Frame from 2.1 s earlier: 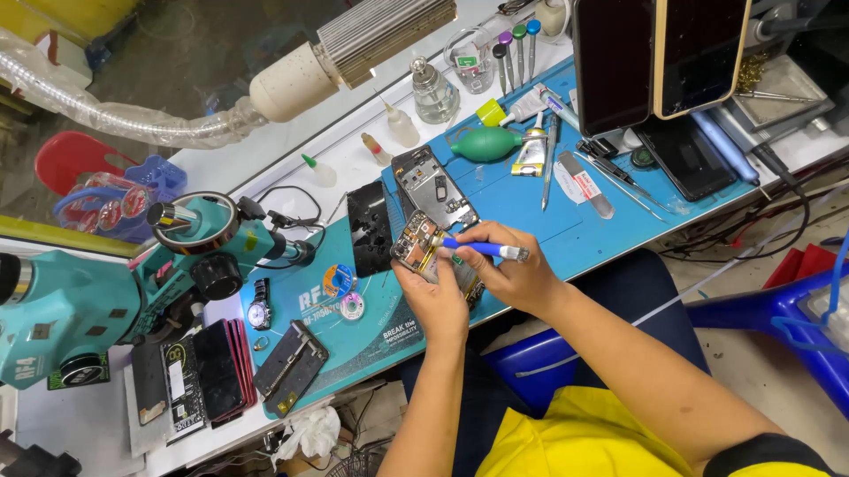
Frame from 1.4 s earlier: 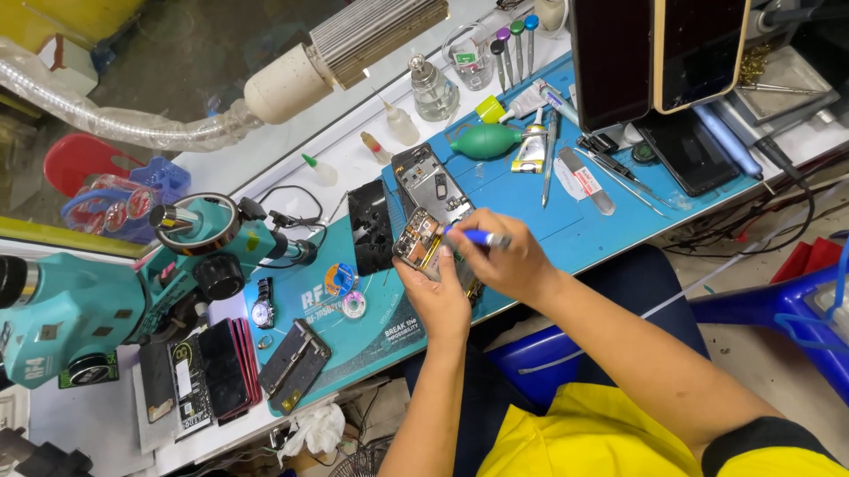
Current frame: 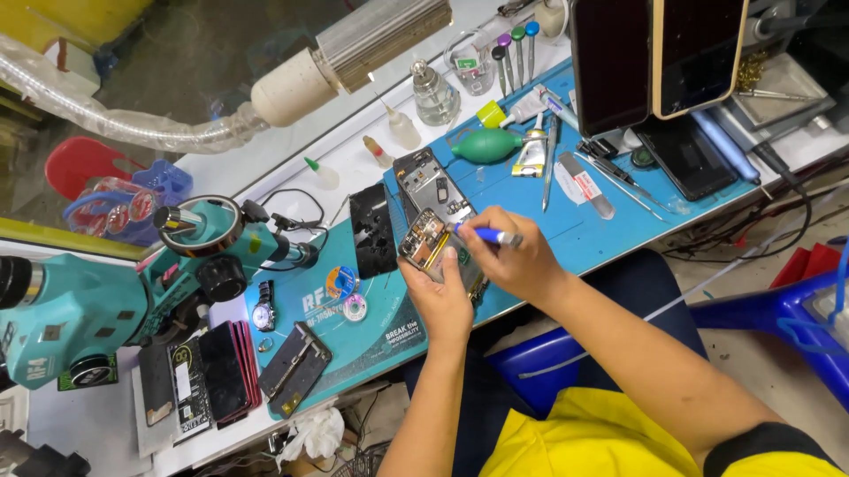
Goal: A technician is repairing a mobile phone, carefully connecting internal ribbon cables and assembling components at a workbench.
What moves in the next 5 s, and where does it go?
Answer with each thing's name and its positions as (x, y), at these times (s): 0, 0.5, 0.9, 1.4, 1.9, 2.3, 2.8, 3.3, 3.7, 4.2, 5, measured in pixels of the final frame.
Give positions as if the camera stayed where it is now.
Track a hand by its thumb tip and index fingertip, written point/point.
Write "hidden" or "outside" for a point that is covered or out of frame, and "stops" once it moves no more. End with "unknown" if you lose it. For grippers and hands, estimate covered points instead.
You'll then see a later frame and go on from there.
opened phone body with battery: (439, 252) (443, 254) (436, 250) (433, 264) (402, 251) (374, 258) (369, 262) (367, 256) (382, 231) (410, 200) (413, 205)
blue-handled blade tool: (486, 235) (506, 219) (475, 251) (564, 219) (498, 308) (486, 277) (511, 237) (484, 286) (519, 262) (506, 205) (501, 200)
small circuit board: hidden hidden hidden (478, 288) (456, 284) (432, 277) (424, 275) (425, 272) (419, 263) hidden hidden
left hand: (451, 251)/(429, 245) (446, 251)/(426, 241) (457, 250)/(431, 245) (448, 257)/(423, 244) (359, 273)/(419, 221) (341, 285)/(378, 227) (339, 287)/(362, 237) (339, 286)/(362, 232) (360, 219)/(362, 209) (428, 207)/(371, 184) (420, 215)/(395, 185)
right hand: (460, 230)/(468, 233) (481, 210)/(490, 212) (449, 247)/(458, 249) (548, 212)/(552, 202) (472, 305)/(474, 299) (465, 275)/(469, 277) (491, 234)/(502, 235) (487, 289)/(487, 279) (522, 272)/(522, 261) (500, 212)/(493, 199) (473, 205)/(471, 211)

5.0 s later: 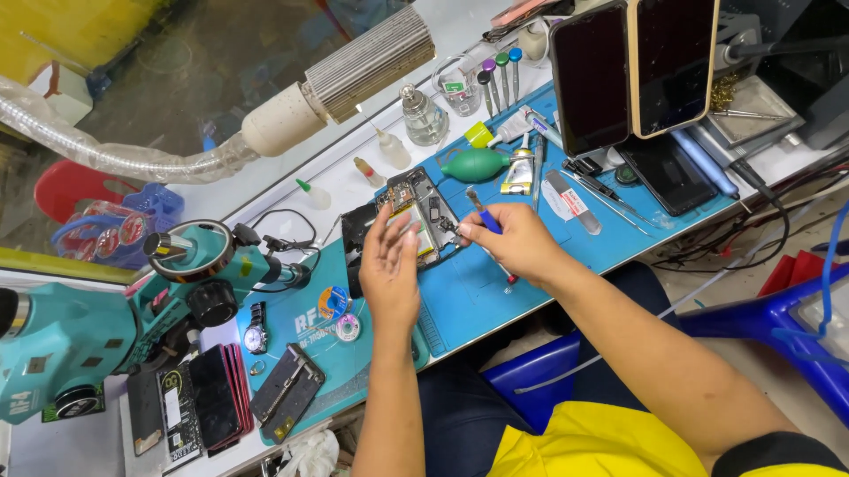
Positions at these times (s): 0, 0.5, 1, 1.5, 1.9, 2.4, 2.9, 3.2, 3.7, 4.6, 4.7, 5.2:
blue-handled blade tool: (490, 223) (547, 222) (569, 192) (591, 214) stops
small circuit board: hidden (409, 254) (420, 255) (409, 263) (433, 259) (442, 260) (449, 268) (453, 270) (453, 270) (468, 278) (468, 277) (452, 273)
red-capped silver screwdriver: (503, 268) (503, 268) (503, 268) (506, 247) (567, 205) stops
left hand: (412, 237)/(387, 207) (416, 262)/(373, 242) (427, 264)/(380, 245) (418, 269)/(393, 252) (444, 265)/(417, 246) (453, 275)/(413, 251) (449, 279)/(416, 255) (459, 282)/(424, 254) (455, 281)/(415, 255) (462, 290)/(423, 249) (461, 290)/(419, 250) (445, 278)/(414, 255)
right hand: (463, 226)/(462, 231) (552, 228)/(534, 200) (566, 214)/(566, 194) (534, 264)/(537, 260) (493, 265)/(486, 253) (463, 268)/(457, 267) (460, 273)/(456, 274) (463, 274)/(461, 280) (466, 275)/(461, 279) (481, 284)/(482, 292) (482, 286)/(483, 293) (479, 284)/(481, 285)

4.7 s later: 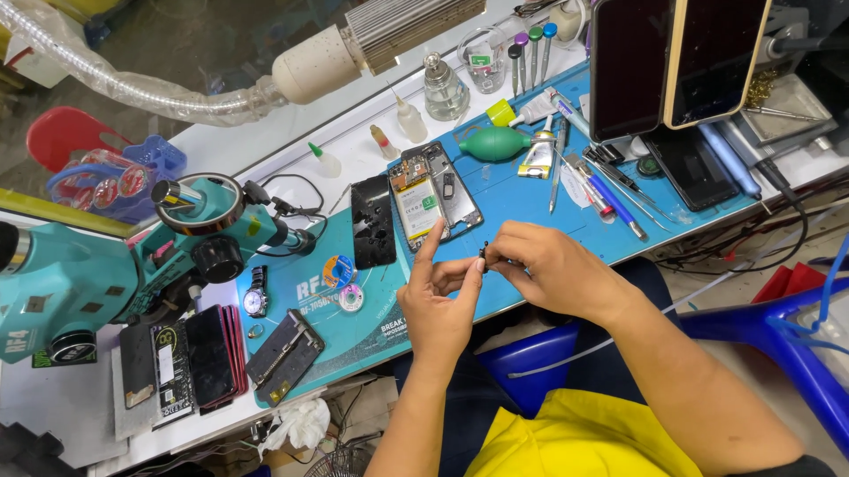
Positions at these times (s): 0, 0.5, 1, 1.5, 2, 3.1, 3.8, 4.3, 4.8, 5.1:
small circuit board: (484, 254) (466, 250) (458, 251) (477, 249) (472, 269) (483, 275) (465, 265) (465, 261) (472, 255) (489, 257)
needle-tip plastic squeeze bottle: (410, 122) (410, 122) (410, 122) (410, 122) (410, 122) (410, 122) (410, 122) (402, 114) (525, 221) (570, 286)
tiny black square part: hidden (491, 266) (534, 216) (535, 208) stops
left hand: (477, 267)/(438, 222) (459, 254)/(427, 230) (450, 251)/(420, 230) (449, 267)/(421, 238) (452, 292)/(413, 258) (482, 287)/(457, 243) (476, 267)/(465, 253) (476, 264)/(465, 248) (465, 255)/(457, 241) (480, 254)/(475, 242)
right hand: (497, 265)/(498, 272) (494, 263)/(496, 264) (540, 219)/(534, 216) (497, 245)/(490, 237) (488, 267)/(489, 253) (502, 271)/(486, 253) (521, 207)/(524, 203) (407, 133)/(412, 98) (523, 237)/(522, 200) (560, 300)/(564, 274)

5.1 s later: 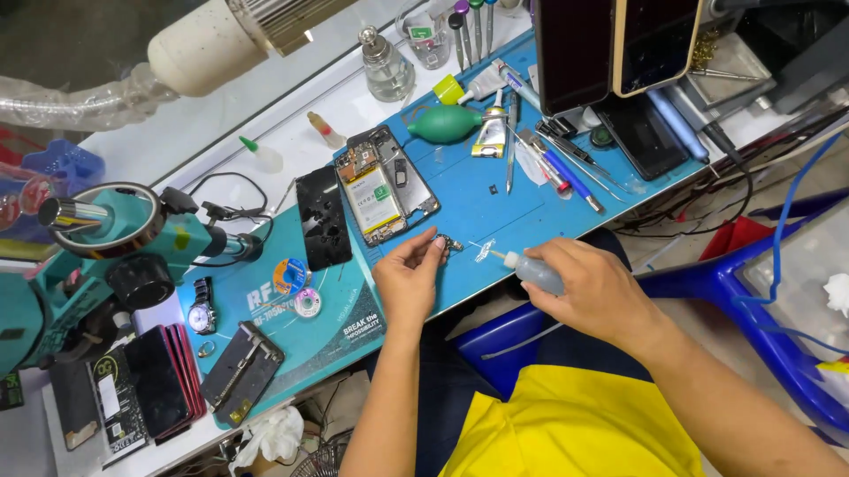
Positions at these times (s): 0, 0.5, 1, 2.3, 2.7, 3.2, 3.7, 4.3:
blue-handled blade tool: (569, 176) (569, 176) (569, 176) (559, 167) (578, 168) (489, 216) (473, 244) (479, 214)
needle-tip plastic squeeze bottle: (535, 272) (518, 271) (524, 267) (354, 107) stops
left hand: (441, 243)/(435, 230) (443, 243)/(437, 232) (440, 245)/(432, 231) (439, 244)/(429, 228) (446, 235)/(435, 219) (445, 237)/(424, 213) (441, 239)/(408, 209) (444, 240)/(407, 210)
right hand: (526, 284)/(528, 257) (508, 283)/(510, 259) (511, 280)/(512, 247) (591, 195)/(585, 185) (572, 197)/(573, 173) (470, 218)/(473, 220) (460, 242)/(462, 244) (457, 221)/(467, 230)

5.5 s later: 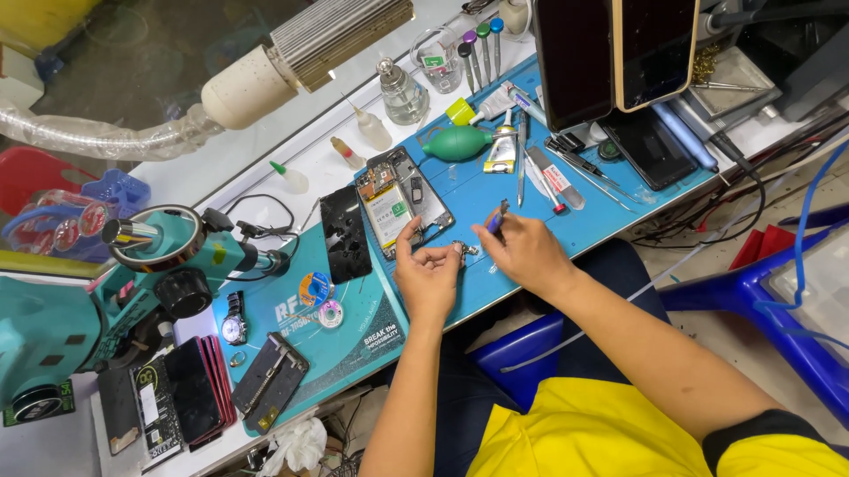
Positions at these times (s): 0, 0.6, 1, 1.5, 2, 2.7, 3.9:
blue-handled blade tool: (494, 223) (490, 219) (520, 213) (490, 223) (485, 232) (483, 233) (548, 207)
small circuit board: (466, 250) (464, 249) (487, 257) (486, 256) (484, 258) (485, 262) (475, 251)
left hand: (456, 251)/(417, 220) (459, 250)/(423, 224) (491, 269)/(498, 271) (491, 275)/(493, 273) (489, 272)/(490, 272) (486, 268)/(488, 271) (490, 259)/(463, 233)
right hand: (479, 227)/(491, 237) (472, 225)/(485, 235) (505, 217)/(516, 225) (480, 226)/(493, 229) (474, 240)/(486, 241) (469, 247)/(484, 245) (529, 209)/(526, 196)

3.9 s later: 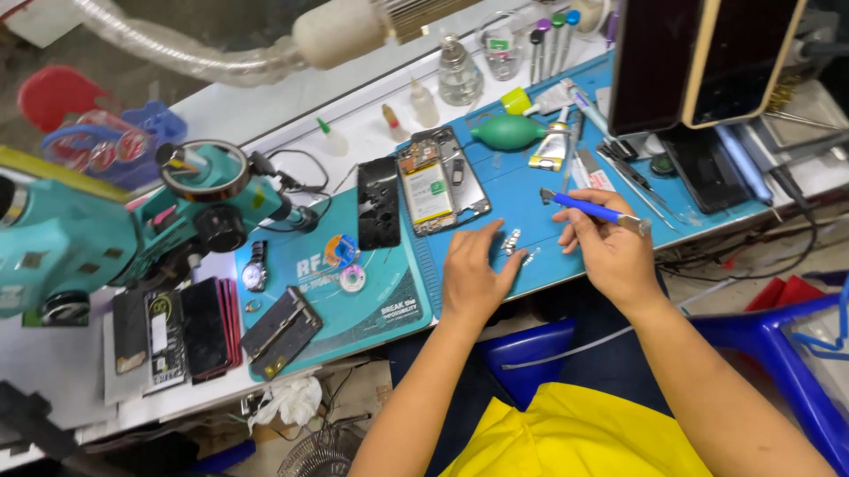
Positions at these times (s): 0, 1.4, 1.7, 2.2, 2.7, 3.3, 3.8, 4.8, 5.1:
blue-handled blade tool: (594, 211) (537, 233) (536, 236) (531, 225) (529, 220) (533, 223) (523, 228) (537, 213) (554, 203)
left hand: (523, 253)/(501, 222) (507, 246)/(500, 224) (503, 247)/(500, 226) (506, 246)/(501, 225) (505, 246)/(500, 226) (505, 247)/(500, 226) (504, 247)/(501, 226) (505, 247)/(499, 226) (498, 239)/(498, 228)
right hand: (575, 209)/(574, 196) (522, 231)/(527, 230) (510, 239)/(519, 238) (513, 229)/(528, 232) (508, 222)/(528, 229) (512, 224)/(529, 231) (502, 232)/(518, 236) (521, 215)/(536, 220) (534, 200)/(548, 208)

